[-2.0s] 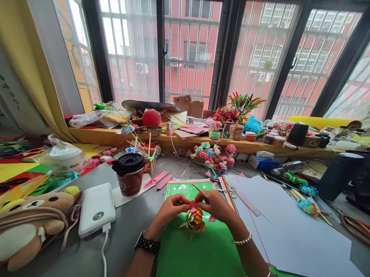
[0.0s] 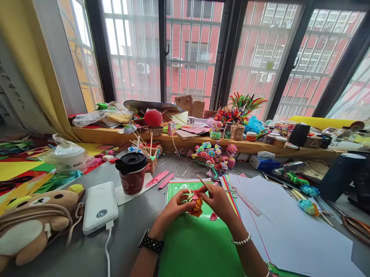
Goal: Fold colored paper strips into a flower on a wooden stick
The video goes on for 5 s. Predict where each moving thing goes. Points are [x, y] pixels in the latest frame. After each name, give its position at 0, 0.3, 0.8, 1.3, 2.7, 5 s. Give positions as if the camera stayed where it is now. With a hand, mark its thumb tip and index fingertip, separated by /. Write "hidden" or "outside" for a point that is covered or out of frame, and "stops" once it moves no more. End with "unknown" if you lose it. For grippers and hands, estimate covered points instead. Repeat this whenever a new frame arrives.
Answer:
multicolored paper flower: [195, 205] [196, 208] [197, 206] [200, 203] [199, 202] [203, 187]
long wooden stick: [206, 186] [207, 188] [204, 192] [211, 193] [210, 194] [217, 182]
left hand: [196, 203]/[192, 193] [199, 211]/[195, 196] [199, 201]/[196, 194] [186, 179]/[190, 165] [169, 124]/[170, 123] [152, 150]/[151, 147]
right hand: [199, 193]/[197, 194] [200, 197]/[198, 200] [203, 195]/[201, 198] [207, 194]/[206, 196] [206, 195]/[206, 198] [211, 181]/[208, 181]

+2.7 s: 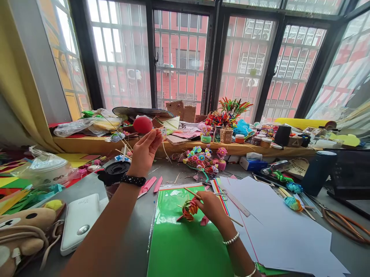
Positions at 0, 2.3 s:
multicolored paper flower: [190, 209] [192, 193]
long wooden stick: [201, 199] [207, 187]
left hand: [156, 132]/[156, 131] [137, 159]/[137, 156]
right hand: [196, 201]/[197, 204] [201, 187]/[198, 186]

